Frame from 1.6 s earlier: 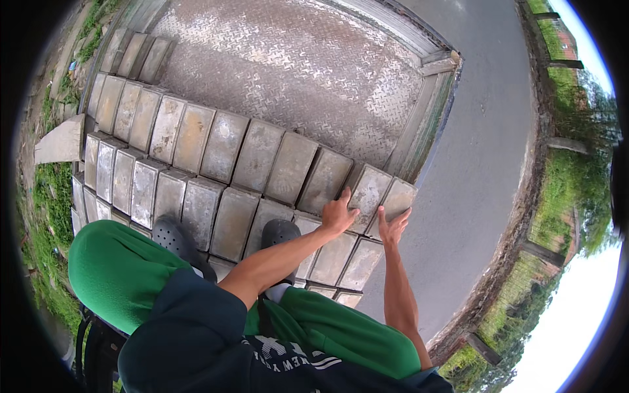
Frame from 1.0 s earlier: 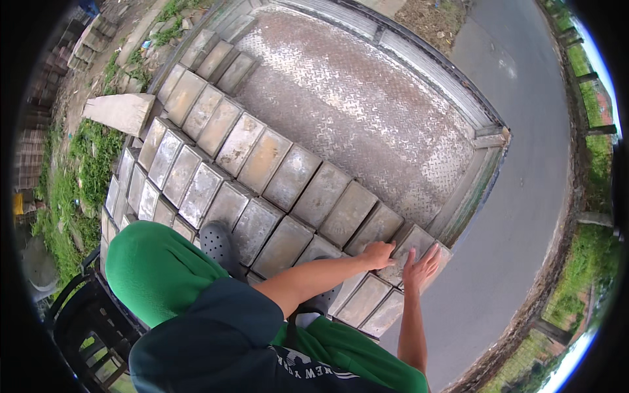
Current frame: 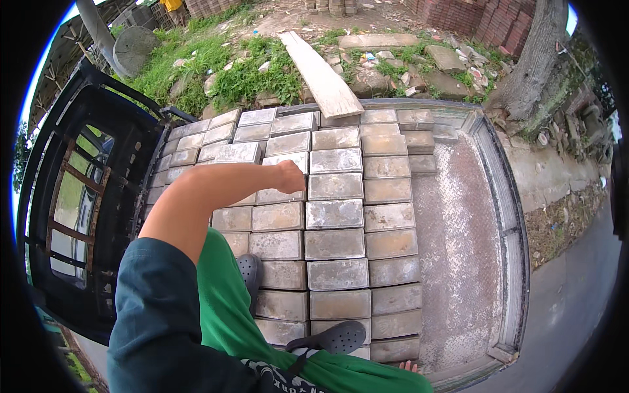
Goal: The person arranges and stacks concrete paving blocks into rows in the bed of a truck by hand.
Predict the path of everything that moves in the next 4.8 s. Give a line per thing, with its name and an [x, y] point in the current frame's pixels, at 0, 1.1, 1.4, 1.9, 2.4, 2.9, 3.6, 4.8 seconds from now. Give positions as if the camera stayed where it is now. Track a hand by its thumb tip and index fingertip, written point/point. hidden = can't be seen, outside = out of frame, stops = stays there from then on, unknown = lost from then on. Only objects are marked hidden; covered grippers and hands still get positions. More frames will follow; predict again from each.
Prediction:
white-speckled concrete paving block: [234, 153] [234, 153] [234, 153] [234, 154] [240, 164] [303, 202] [317, 211] [401, 307]
left hand: [298, 190]/[290, 185] [254, 226]/[238, 195] [253, 228]/[238, 198] [253, 230]/[238, 200] [250, 229]/[235, 197] [249, 226]/[235, 193] [287, 222]/[313, 188] [376, 293]/[409, 288]
right hand: [400, 371]/[412, 364] [264, 188]/[266, 183] [239, 172]/[242, 147] [244, 175]/[238, 147] [245, 186]/[249, 157] [311, 232]/[316, 197] [321, 235]/[337, 199] [382, 325]/[409, 300]

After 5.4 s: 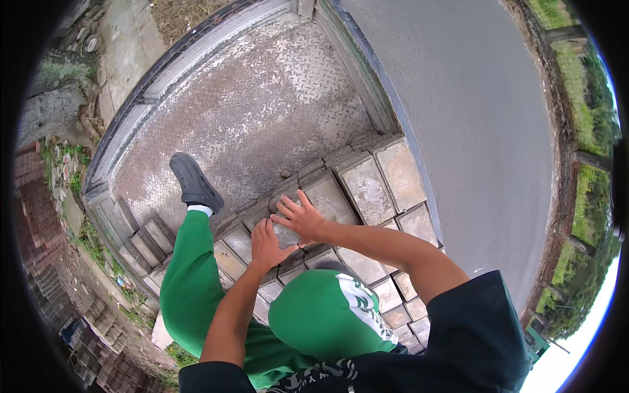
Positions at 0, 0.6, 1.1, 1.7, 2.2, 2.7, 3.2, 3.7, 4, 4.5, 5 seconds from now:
white-speckled concrete paving block: [285, 231] [286, 236] [292, 230] [293, 232] [292, 227] [251, 217] [160, 204] [134, 222] [126, 207] [126, 205] [116, 194]
left hand: [295, 248]/[272, 219] [243, 213]/[236, 208] [214, 188]/[207, 176] [263, 204]/[296, 228] [302, 188]/[325, 227] [265, 186]/[277, 219] [165, 175]/[181, 205] [141, 205]/[145, 223] [157, 208]/[159, 199] [156, 224]/[172, 235] [151, 207]/[171, 229]
right hand: [302, 246]/[273, 217] [296, 227]/[293, 202] [259, 215]/[295, 234] [236, 244]/[251, 255] [272, 217]/[298, 245] [232, 192]/[261, 225] [151, 174]/[173, 204] [131, 192]/[129, 205] [121, 185]/[117, 196] [122, 181]/[119, 196] [115, 172]/[110, 184]

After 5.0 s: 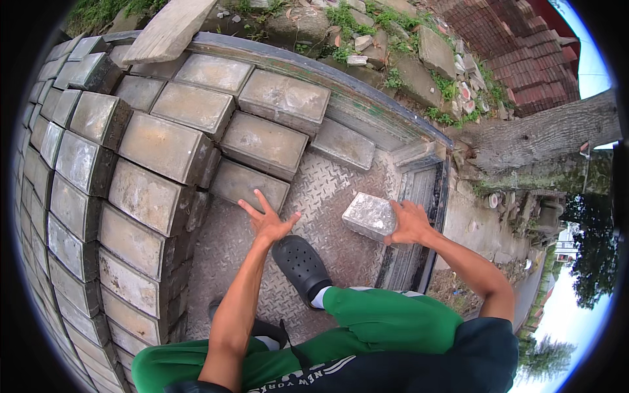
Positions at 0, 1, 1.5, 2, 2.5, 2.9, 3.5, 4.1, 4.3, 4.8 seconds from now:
white-speckled concrete paving block: [374, 217] [353, 139] stops
dark gray concrete paving block: [249, 188] [249, 188] [249, 188] [249, 188] [246, 185] [241, 185] [243, 187] [253, 197] [266, 200] [270, 199]
left hand: [299, 212]/[251, 192] [291, 200]/[243, 192] [261, 201]/[224, 199] [263, 198]/[226, 197] [237, 194]/[215, 198] [246, 193]/[237, 200] [252, 193]/[244, 200] [240, 192]/[223, 196] [250, 190]/[234, 193] [246, 180]/[231, 181]
right hand: [389, 242]/[395, 200] [356, 162]/[392, 147] [358, 163]/[389, 144] [362, 157]/[389, 141] [273, 217]/[285, 186] [265, 219]/[267, 171] [269, 217]/[268, 176] [284, 221]/[275, 186] [296, 222]/[291, 188] [280, 221]/[308, 179]

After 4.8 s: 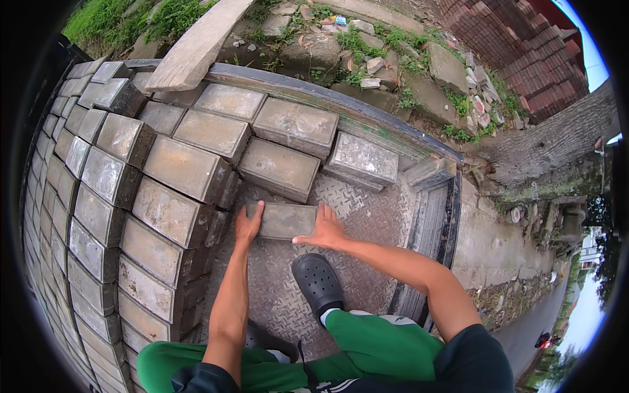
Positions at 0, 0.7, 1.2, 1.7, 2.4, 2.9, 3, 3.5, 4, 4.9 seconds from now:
dark gray concrete paving block: [285, 221] [280, 224] [290, 227] [350, 231] [384, 159] [378, 154] [373, 150] stops
left hand: [263, 203]/[249, 204] [263, 210]/[246, 206] [267, 210]/[249, 205] [319, 211]/[306, 212] [373, 173]/[349, 157] [359, 209]/[339, 199] [351, 208]/[332, 201] [316, 197]/[301, 195] [288, 176]/[283, 185] [264, 255]/[265, 268]
right hand: [295, 242]/[323, 203] [300, 250]/[297, 212] [309, 248]/[310, 206] [362, 255]/[370, 211] [388, 196]/[407, 159] [384, 181]/[408, 164] [380, 179]/[405, 159] [379, 177]/[408, 159] [319, 181]/[325, 185] [306, 161]/[313, 172]

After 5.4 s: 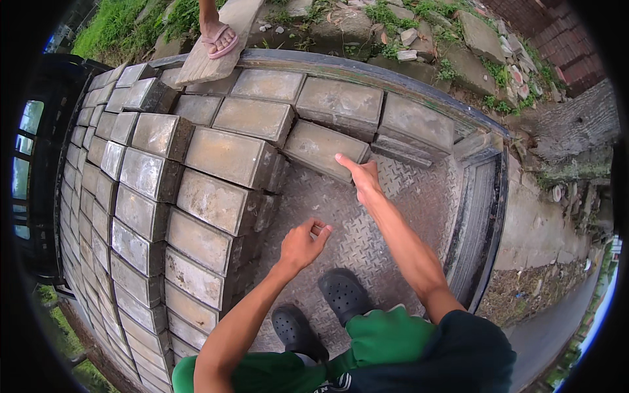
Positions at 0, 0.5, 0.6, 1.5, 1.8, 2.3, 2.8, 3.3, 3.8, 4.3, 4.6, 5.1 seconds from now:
tan concrete paving block: [326, 149] [325, 148] [328, 149] [319, 141] [322, 145] [326, 142] [304, 147] stops
gray paving block with white patch: hidden hidden hidden [51, 251] [51, 251] [51, 251] [51, 251] [62, 247] [53, 229] [133, 281] [368, 254] [327, 153]
left hand: [331, 229]/[321, 226] [335, 249]/[325, 241] [337, 250]/[325, 240] [324, 140]/[307, 155] [325, 146]/[325, 160] [319, 153]/[316, 168] [253, 271]/[261, 274] [272, 384]/[278, 383] outside outside outside outside
right hand: [337, 156]/[349, 158] [340, 149]/[365, 148] [338, 151]/[371, 142] [343, 145]/[362, 141] [334, 173]/[356, 159] [339, 175]/[354, 165] [154, 221]/[163, 208] [85, 271]/[51, 229] [68, 255]/[53, 209] [173, 318]/[142, 208] [375, 296]/[381, 216] [338, 183]/[333, 136]

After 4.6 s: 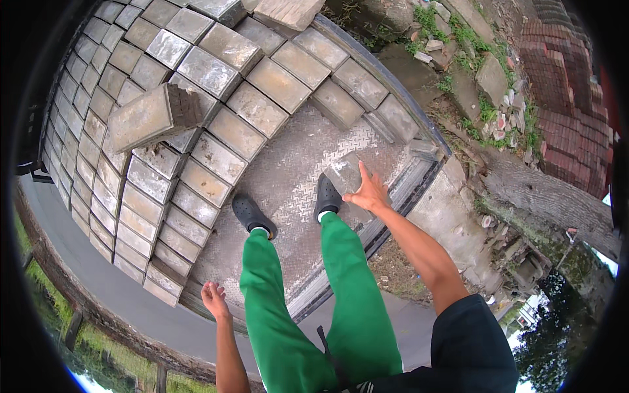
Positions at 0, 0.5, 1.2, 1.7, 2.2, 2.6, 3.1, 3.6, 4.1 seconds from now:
gray paving block with white patch: [350, 175] [345, 112] [335, 95] [341, 99] [341, 99] hidden hidden hidden hidden
plain gray concrete paving block: hidden hidden hidden [388, 116] [388, 116] [388, 116] [388, 116] [388, 116] [386, 95]
left hand: [211, 281]/[210, 280] [284, 260]/[277, 256] [295, 201]/[290, 199] [262, 249]/[279, 259] [171, 279]/[184, 292] [194, 292]/[202, 299] [203, 281]/[210, 287] [213, 260]/[218, 268] [272, 216]/[269, 216]
right hand: [343, 198]/[360, 160] [341, 130]/[351, 102] [332, 111]/[341, 92] [336, 160]/[338, 161] [294, 247]/[295, 245] [292, 273]/[296, 268] [309, 282]/[315, 279] [349, 167]/[376, 148] [370, 124]/[392, 79]

